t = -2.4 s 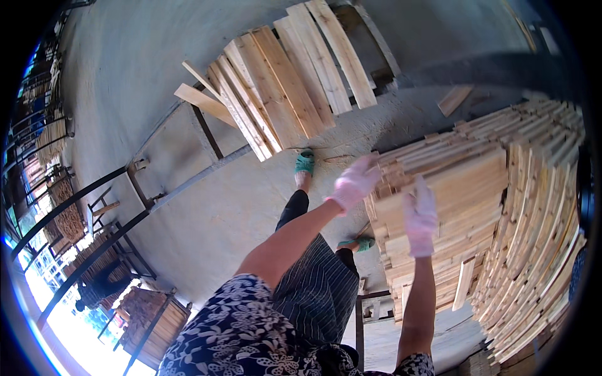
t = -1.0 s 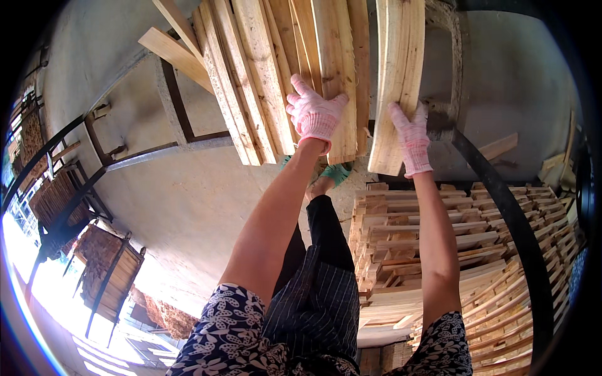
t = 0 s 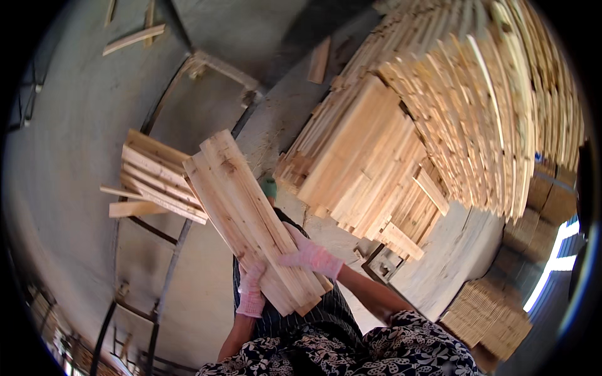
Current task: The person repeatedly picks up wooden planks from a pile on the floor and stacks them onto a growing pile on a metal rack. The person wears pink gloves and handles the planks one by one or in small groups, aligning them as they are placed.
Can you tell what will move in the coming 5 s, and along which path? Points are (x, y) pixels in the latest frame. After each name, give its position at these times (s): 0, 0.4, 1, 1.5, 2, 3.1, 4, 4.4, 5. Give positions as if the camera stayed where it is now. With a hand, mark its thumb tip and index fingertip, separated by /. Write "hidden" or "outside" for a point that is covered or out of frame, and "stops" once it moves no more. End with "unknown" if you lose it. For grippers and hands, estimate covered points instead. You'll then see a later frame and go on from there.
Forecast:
bunch of wide wooden planks: (263, 216) (397, 212) (402, 197) (405, 195) (399, 203) (399, 203) (399, 203) hidden hidden
bunch of tan wooden planks: (235, 230) (376, 195) (374, 171) (371, 170) (381, 183) (323, 224) (348, 227) (354, 195) (366, 199)
small bunch of pale planks: hidden hidden hidden hidden hidden (386, 117) (404, 131) stops
left hand: (264, 266)/(253, 253) (355, 241)/(339, 221) (355, 199)/(346, 182) (356, 198)/(341, 180) (362, 197)/(351, 182) (322, 220)/(310, 214) (359, 232)/(355, 221) (304, 231)/(294, 225) (210, 223)/(209, 225)
right hand: (276, 261)/(281, 223) (368, 255)/(385, 238) (388, 219)/(403, 208) (391, 203)/(406, 191) (367, 191)/(380, 177) (401, 144)/(399, 125) (368, 263)/(362, 233) (367, 222)/(367, 204) (288, 235)/(283, 219)

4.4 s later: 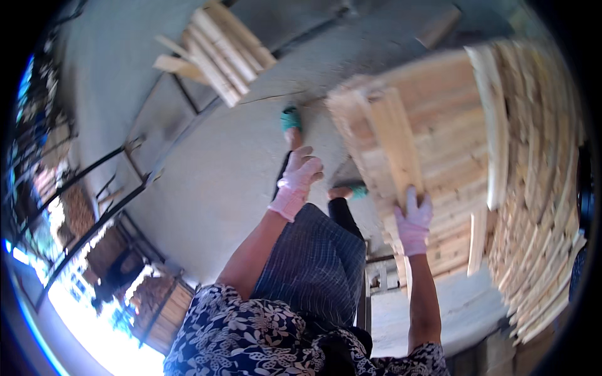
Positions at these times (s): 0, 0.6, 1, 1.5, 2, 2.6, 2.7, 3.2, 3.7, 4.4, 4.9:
bunch of tan wooden planks: (401, 164) (414, 188) stops
pale wooden plank: (174, 48) (174, 48) (179, 54) (168, 68) (230, 53) (225, 59) (230, 56) (222, 69) hidden hidden hidden
wide tan wooden plank: (184, 70) (184, 70) (184, 70) (184, 70) (184, 73) (183, 77) (183, 72) (200, 73) (195, 65) (292, 96) (459, 168)
bundle of overlapping wooden planks: (226, 52) (226, 52) (226, 52) (228, 45) (240, 39) (224, 40) (230, 38) (217, 52) (207, 54) (331, 152) (440, 258)
left hand: (315, 159)/(311, 149) (232, 104)/(232, 108) (192, 60)/(189, 69) (156, 38)/(153, 43) (199, 70)/(197, 85) (193, 77)/(194, 79) (190, 71)/(189, 74) (195, 76)/(201, 74) (190, 67)/(207, 71) (273, 140)/(305, 102) (467, 167)/(461, 114)
right hand: (395, 208)/(409, 187) (294, 150)/(301, 130) (244, 50)/(255, 31) (238, 51)/(256, 26) (244, 41)/(271, 27) (227, 57)/(255, 36) (229, 49)/(261, 35) (217, 66)/(224, 54) (191, 61)/(228, 51) (293, 198)/(338, 170) (419, 260)/(440, 261)

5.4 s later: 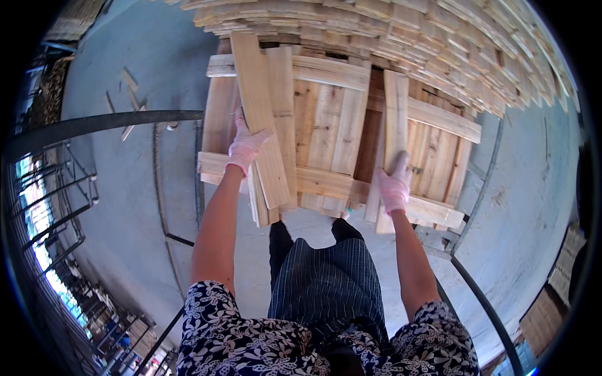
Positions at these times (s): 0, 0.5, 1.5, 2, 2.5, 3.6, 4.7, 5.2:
wide tan wooden plank: (260, 120) (245, 113) (403, 171) (434, 149) (455, 165) (425, 159) stops
left hand: (268, 132)/(238, 108) (263, 135)/(233, 127) (399, 187)/(371, 162) (394, 187)/(387, 169) (385, 203)/(376, 183) (395, 253)/(393, 240) (348, 209)/(362, 201) (333, 205)/(348, 193)
right hand: (379, 172)/(408, 153) (277, 151)/(308, 124) (389, 180)/(393, 160) (410, 174)/(435, 158) (440, 183)/(450, 169) (444, 222)/(443, 204) (416, 228)/(402, 220) (421, 223)/(404, 219)

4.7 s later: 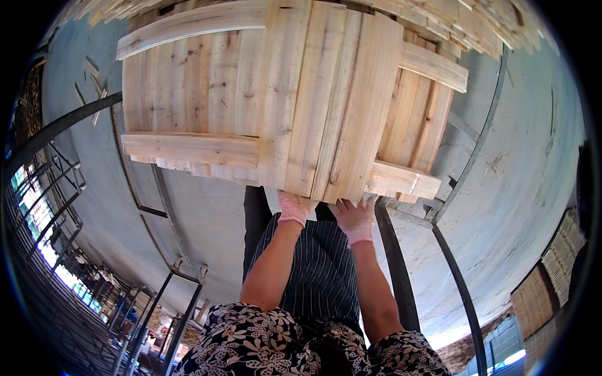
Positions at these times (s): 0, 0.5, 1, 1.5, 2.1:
left hand: (280, 173)/(299, 162) (261, 169)/(280, 154) (223, 172)/(243, 155) (215, 173)/(235, 162) (189, 177)/(193, 165)
right hand: (373, 194)/(356, 183) (378, 189)/(358, 182) (379, 195)/(370, 199) (367, 188)/(377, 189) (245, 150)/(228, 135)

